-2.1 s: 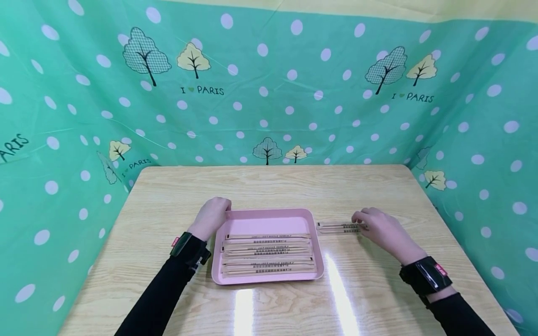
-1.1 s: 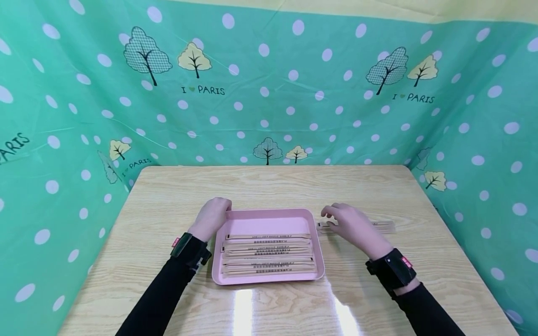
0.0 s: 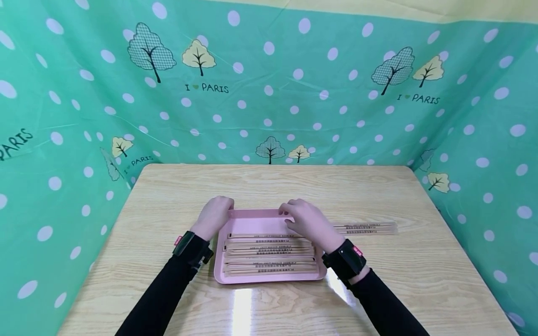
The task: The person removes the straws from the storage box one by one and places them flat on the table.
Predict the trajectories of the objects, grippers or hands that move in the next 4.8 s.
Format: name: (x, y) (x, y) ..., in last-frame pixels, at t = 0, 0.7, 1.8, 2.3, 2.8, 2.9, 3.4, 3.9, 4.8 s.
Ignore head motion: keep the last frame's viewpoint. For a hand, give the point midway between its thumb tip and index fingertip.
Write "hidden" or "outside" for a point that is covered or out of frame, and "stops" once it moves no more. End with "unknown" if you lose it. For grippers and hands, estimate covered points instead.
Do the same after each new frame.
paper-wrapped straw: (271, 236) (271, 236) (270, 236) (271, 235) (271, 235) (272, 236) (272, 235) (270, 233) (278, 228)
right hand: (283, 221) (269, 228) (269, 240) (270, 238) (270, 239) (270, 239) (270, 240) (268, 237) (277, 231)

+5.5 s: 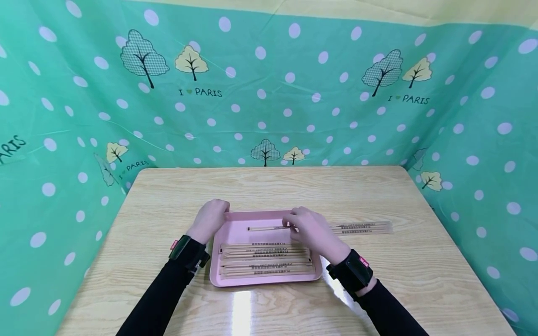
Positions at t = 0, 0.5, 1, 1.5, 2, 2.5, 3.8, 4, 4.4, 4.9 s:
paper-wrapped straw: (290, 227) (304, 228) (318, 229) (334, 233) (355, 235) (360, 235) (357, 233) stops
right hand: (290, 231) (305, 233) (317, 234) (337, 238) (358, 238) (363, 238) (359, 238) (361, 236) (363, 235) (357, 233)

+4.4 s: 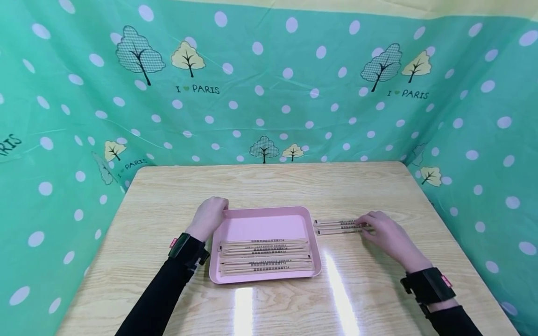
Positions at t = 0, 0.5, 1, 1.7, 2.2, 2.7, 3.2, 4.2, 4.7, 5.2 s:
right hand: (362, 232) (356, 230) (341, 227) (312, 224) (294, 224) (278, 223) (272, 224) (269, 245) stops

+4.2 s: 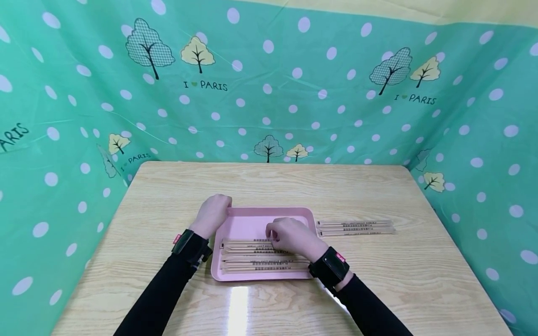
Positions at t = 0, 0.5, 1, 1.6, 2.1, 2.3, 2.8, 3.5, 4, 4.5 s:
paper-wrapped straw: (266, 241) (267, 240) (267, 240) (267, 240) (267, 235) (267, 233) (274, 233) (296, 235) (309, 237) (327, 238)
right hand: (273, 244) (273, 242) (274, 242) (272, 241) (273, 237) (274, 236) (281, 236) (302, 240) (315, 243) (337, 244)

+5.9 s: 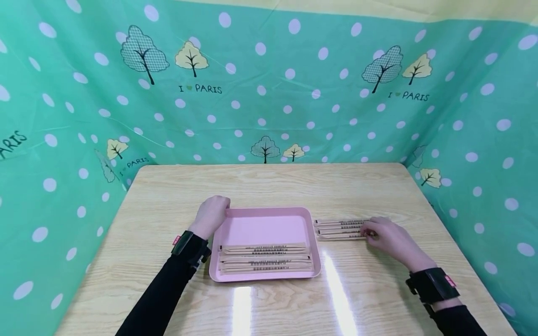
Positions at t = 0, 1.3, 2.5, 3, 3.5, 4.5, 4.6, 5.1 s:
right hand: (367, 241) (366, 237) (314, 220) (282, 224) (270, 225) (272, 248) stops

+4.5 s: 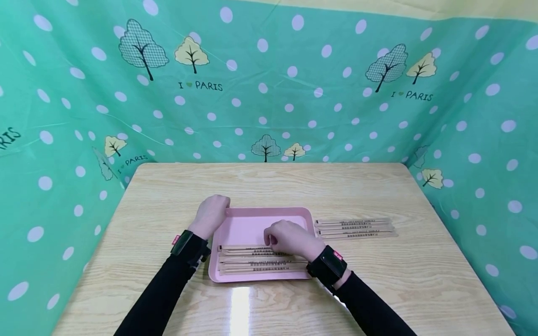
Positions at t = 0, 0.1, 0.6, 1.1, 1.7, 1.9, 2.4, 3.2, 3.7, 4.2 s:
paper-wrapped straw: (265, 246) (265, 246) (263, 247) (264, 246) (263, 240) (262, 238) (267, 239) (291, 241) (313, 239) (333, 240)
right hand: (272, 248) (273, 249) (273, 250) (274, 250) (273, 244) (274, 241) (279, 241) (303, 245) (327, 244) (345, 247)

